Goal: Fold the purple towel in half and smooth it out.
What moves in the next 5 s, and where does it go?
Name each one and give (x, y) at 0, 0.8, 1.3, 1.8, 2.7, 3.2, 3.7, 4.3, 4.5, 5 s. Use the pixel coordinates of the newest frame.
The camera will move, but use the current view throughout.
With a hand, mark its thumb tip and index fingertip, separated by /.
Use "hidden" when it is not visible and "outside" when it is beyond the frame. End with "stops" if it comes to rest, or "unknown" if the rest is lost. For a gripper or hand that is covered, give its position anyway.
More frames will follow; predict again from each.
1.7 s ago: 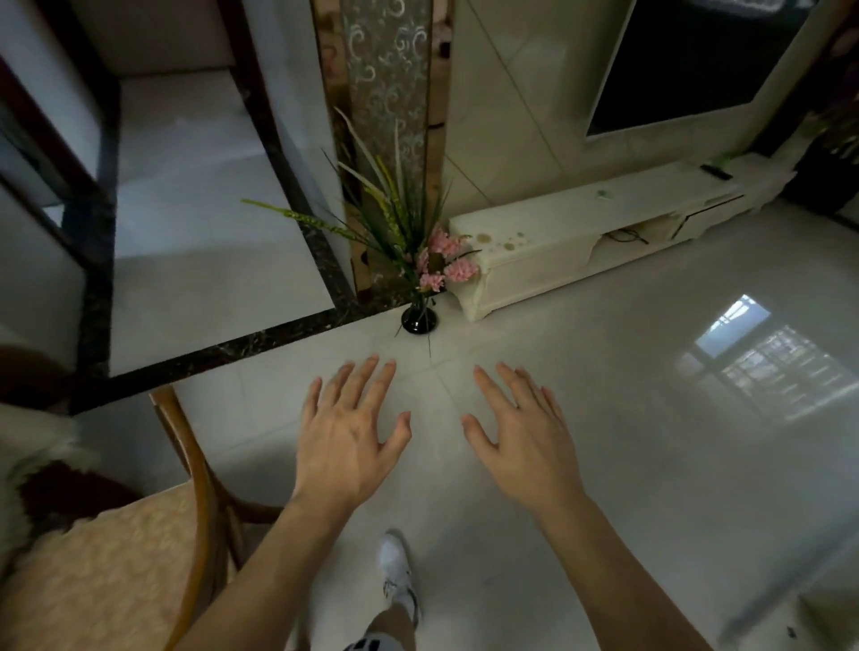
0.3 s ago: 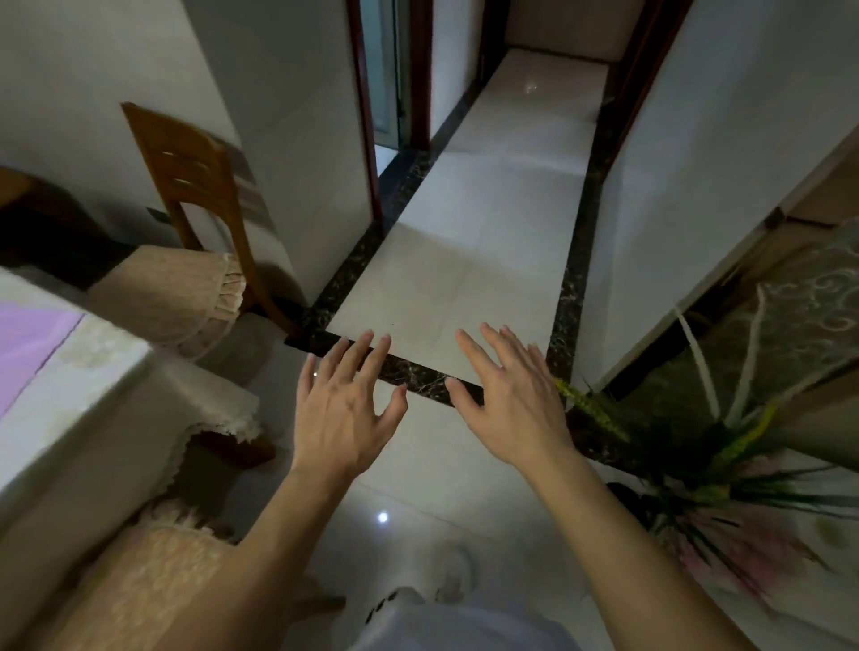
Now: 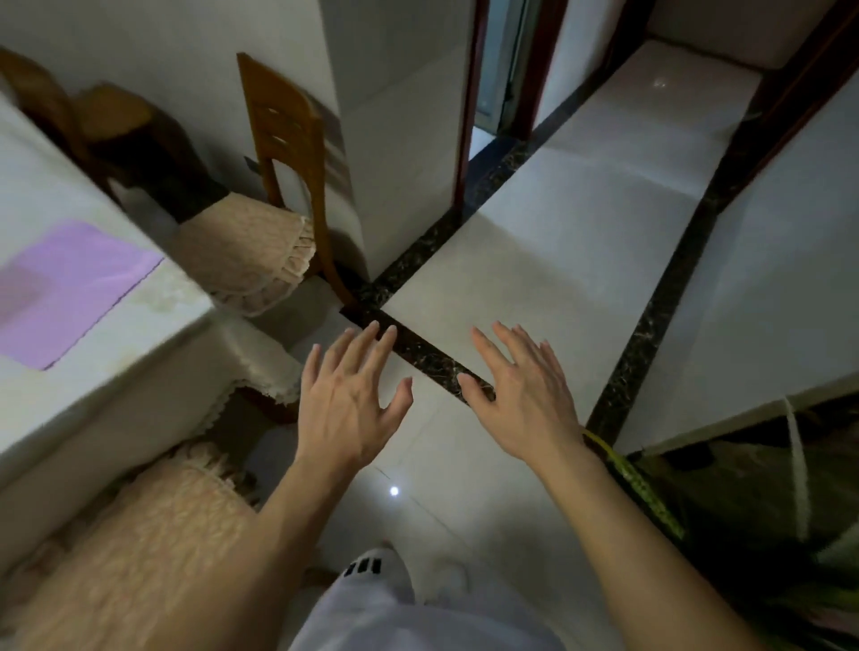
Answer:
purple towel: (64, 289) (64, 289) (64, 289) (64, 289) (64, 289) (64, 289) (57, 291) (49, 287) (46, 288) (60, 284)
left hand: (411, 375)/(391, 326) (161, 263)/(134, 244) (65, 246)/(35, 239) (12, 225)/outside (42, 355)/(25, 340) (48, 352)/(38, 344) (35, 362)/(20, 353) (34, 353)/(16, 346) (36, 360)/(15, 352) (51, 364)/(37, 358)
right hand: (465, 373)/(478, 325) (208, 246)/(207, 219) (125, 217)/(115, 192) (69, 192)/(60, 183) (126, 259)/(126, 261) (129, 271)/(131, 275) (143, 272)/(135, 274) (139, 263)/(132, 261) (141, 262)/(135, 263) (162, 252)/(155, 250)

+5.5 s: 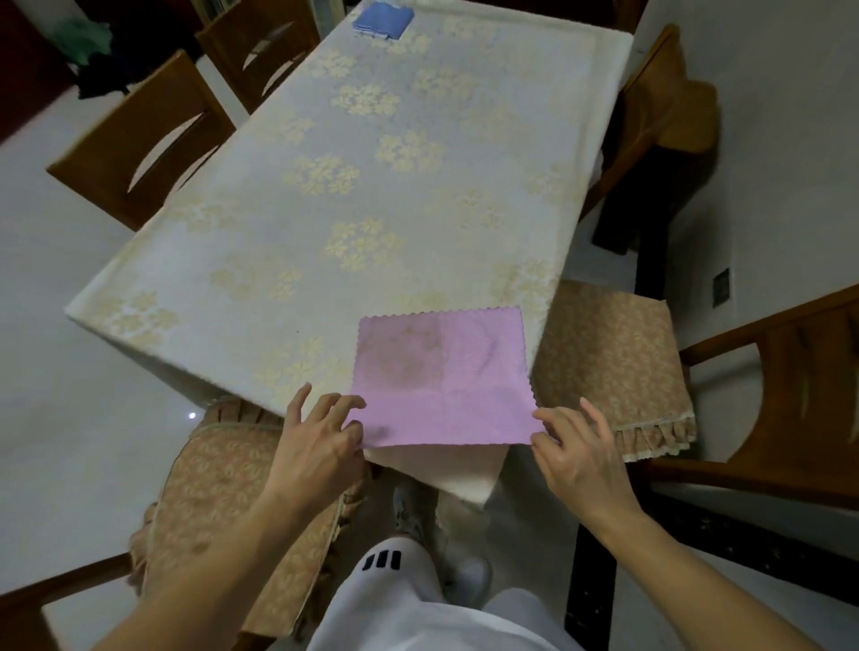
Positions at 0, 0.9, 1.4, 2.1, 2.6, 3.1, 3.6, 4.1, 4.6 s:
purple towel: (442, 380) (441, 349) (439, 348) (436, 338) (436, 346) (451, 342) (446, 348) stops
left hand: (349, 468)/(346, 452) (360, 320)/(365, 325) (363, 309)/(362, 308) (427, 339)/(420, 305) (404, 354)/(390, 315) (431, 338)/(446, 300) (494, 308)/(507, 310) (514, 318)/(522, 321) (523, 310)/(517, 309)
right hand: (549, 441)/(549, 449) (518, 322)/(515, 317) (516, 323)/(513, 318) (440, 334)/(460, 306) (471, 350)/(497, 316) (512, 350)/(531, 326) (534, 362)/(546, 363) (526, 376)/(540, 370) (521, 374)/(532, 370)

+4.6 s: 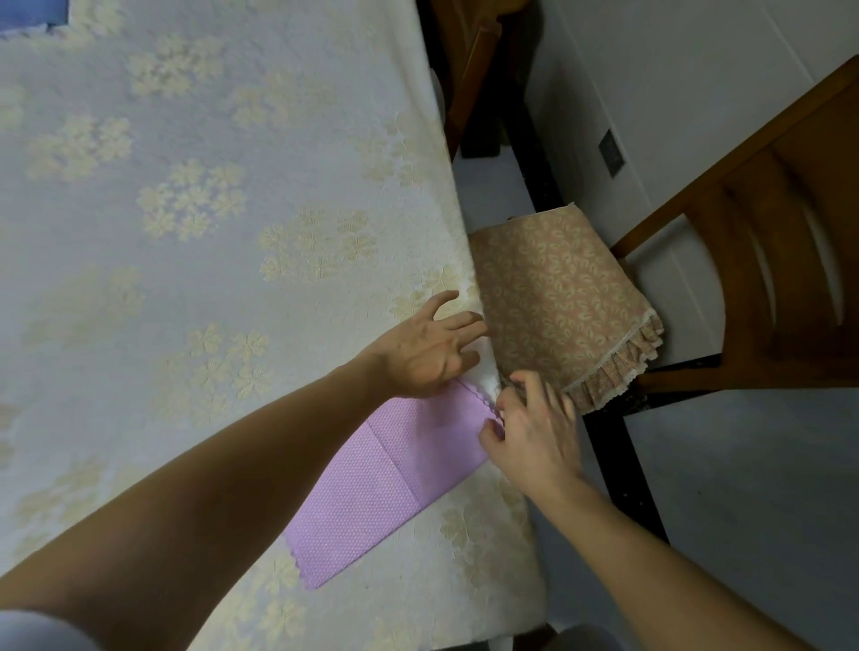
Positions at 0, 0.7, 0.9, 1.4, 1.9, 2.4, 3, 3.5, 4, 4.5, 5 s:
purple towel: (395, 474) (407, 437) (405, 436) (371, 481) (365, 458) (360, 467) (349, 474) (342, 475) (353, 470) (353, 472) (348, 478)
left hand: (459, 360)/(450, 360) (440, 317)/(441, 312) (431, 313)/(438, 307) (358, 380)/(364, 383) (306, 451)/(318, 449) (293, 465)/(299, 460) (281, 465)/(277, 454) (257, 469)/(252, 455) (350, 473)/(314, 429) (352, 483)/(313, 437) (302, 484)/(259, 451)
right hand: (498, 435)/(508, 423) (520, 384)/(525, 391) (525, 386)/(528, 388) (457, 451)/(462, 456) (386, 525)/(389, 519) (353, 550)/(361, 546) (328, 550)/(338, 549) (313, 558)/(329, 548) (358, 457)/(373, 394) (355, 477)/(368, 407) (367, 459)/(384, 392)

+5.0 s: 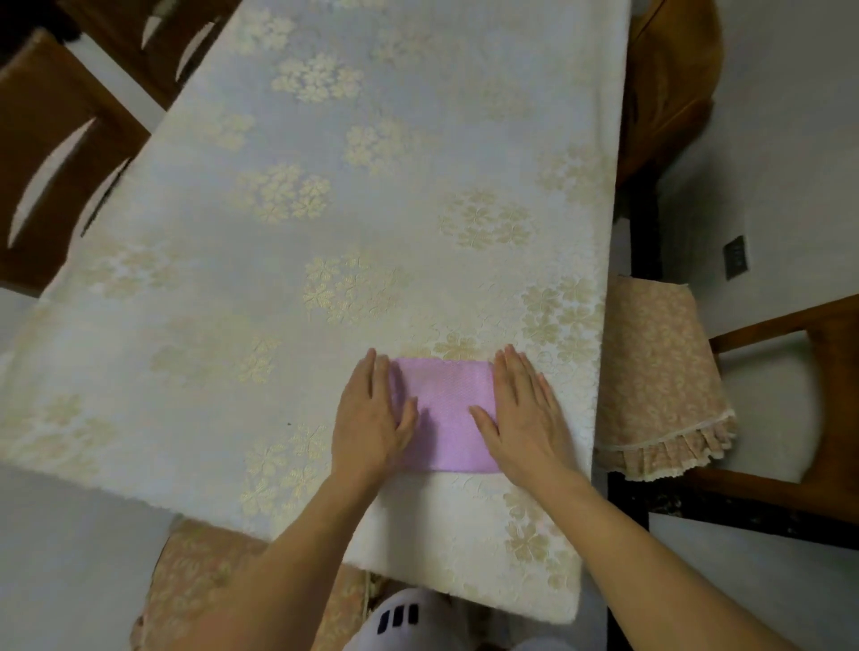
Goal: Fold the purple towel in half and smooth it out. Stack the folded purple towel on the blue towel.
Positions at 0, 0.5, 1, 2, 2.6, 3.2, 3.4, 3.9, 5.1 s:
purple towel: (447, 413) (446, 414) (448, 414) (442, 373) (413, 475) outside outside hidden hidden
left hand: (415, 398)/(381, 360) (392, 406)/(381, 409) (407, 406)/(398, 423) (384, 354)/(392, 372) (330, 479)/(354, 498) outside outside unknown
right hand: (475, 403)/(503, 357) (500, 408)/(511, 419) (487, 400)/(495, 420) (497, 334)/(500, 358) (463, 403)/(469, 423) outside outside unknown

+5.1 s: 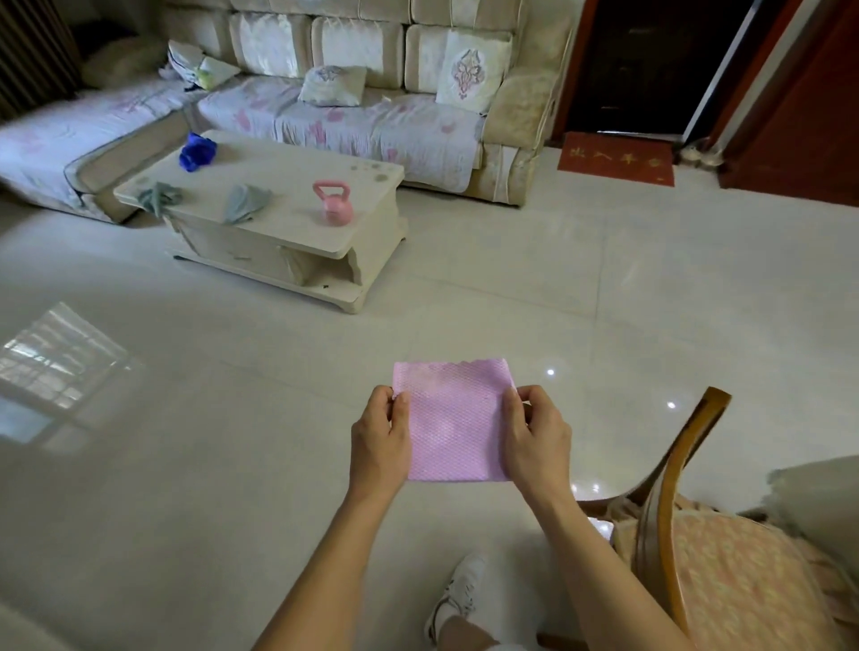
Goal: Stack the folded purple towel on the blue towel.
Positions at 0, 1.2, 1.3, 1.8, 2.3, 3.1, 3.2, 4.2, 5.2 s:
purple towel: (455, 420) (602, 232) (605, 215) (627, 183) (714, 189) outside outside outside outside
left hand: (399, 395)/(398, 418) (572, 211)/(566, 217) (577, 194)/(569, 200) (608, 162)/(600, 166) (700, 163)/(689, 166) outside outside outside outside
right hand: (512, 390)/(503, 406) (651, 231)/(640, 243) (652, 213)/(641, 224) (672, 186)/(661, 195) (759, 199)/(746, 207) outside outside outside outside

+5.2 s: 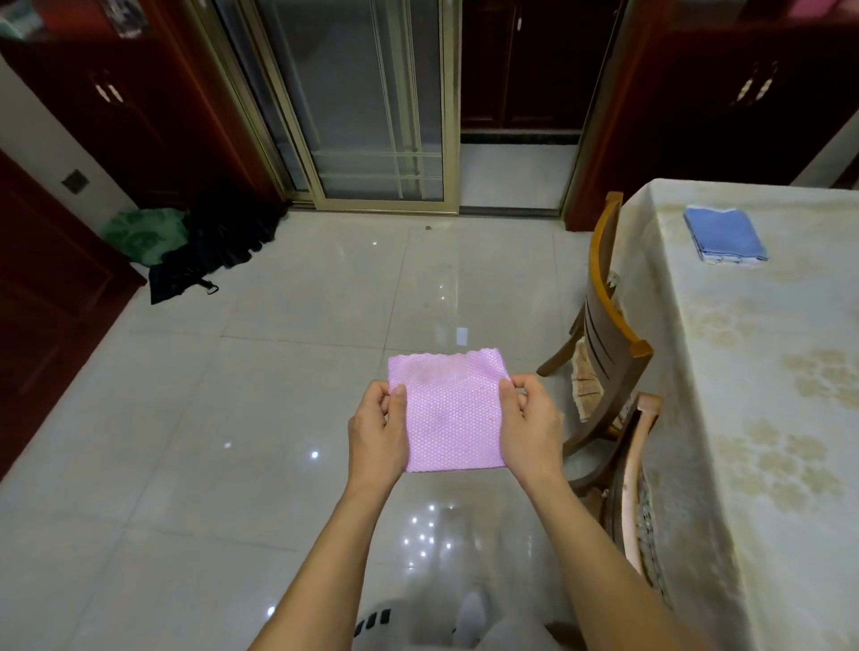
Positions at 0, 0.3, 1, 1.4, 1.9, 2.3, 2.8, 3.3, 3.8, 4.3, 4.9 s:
purple towel: (450, 411) (455, 366) (430, 220) (457, 187) (532, 140) (597, 134) (667, 144) (712, 181) (737, 226) (726, 237) (731, 228)
left hand: (398, 390)/(393, 418) (408, 341)/(404, 364) (394, 193)/(384, 203) (428, 160)/(418, 167) (513, 111)/(505, 120) (585, 99)/(575, 113) (665, 115)/(653, 113) (722, 154)/(707, 150) (748, 200)/(739, 196) (739, 211)/(731, 206) (705, 209)/(708, 205)
right hand: (504, 382)/(501, 390) (505, 338)/(502, 349) (469, 199)/(465, 208) (496, 168)/(491, 176) (571, 125)/(566, 133) (637, 122)/(627, 127) (708, 137)/(697, 145) (749, 181)/(740, 186) (776, 234)/(764, 238) (758, 252)/(750, 256) (735, 242)/(738, 244)

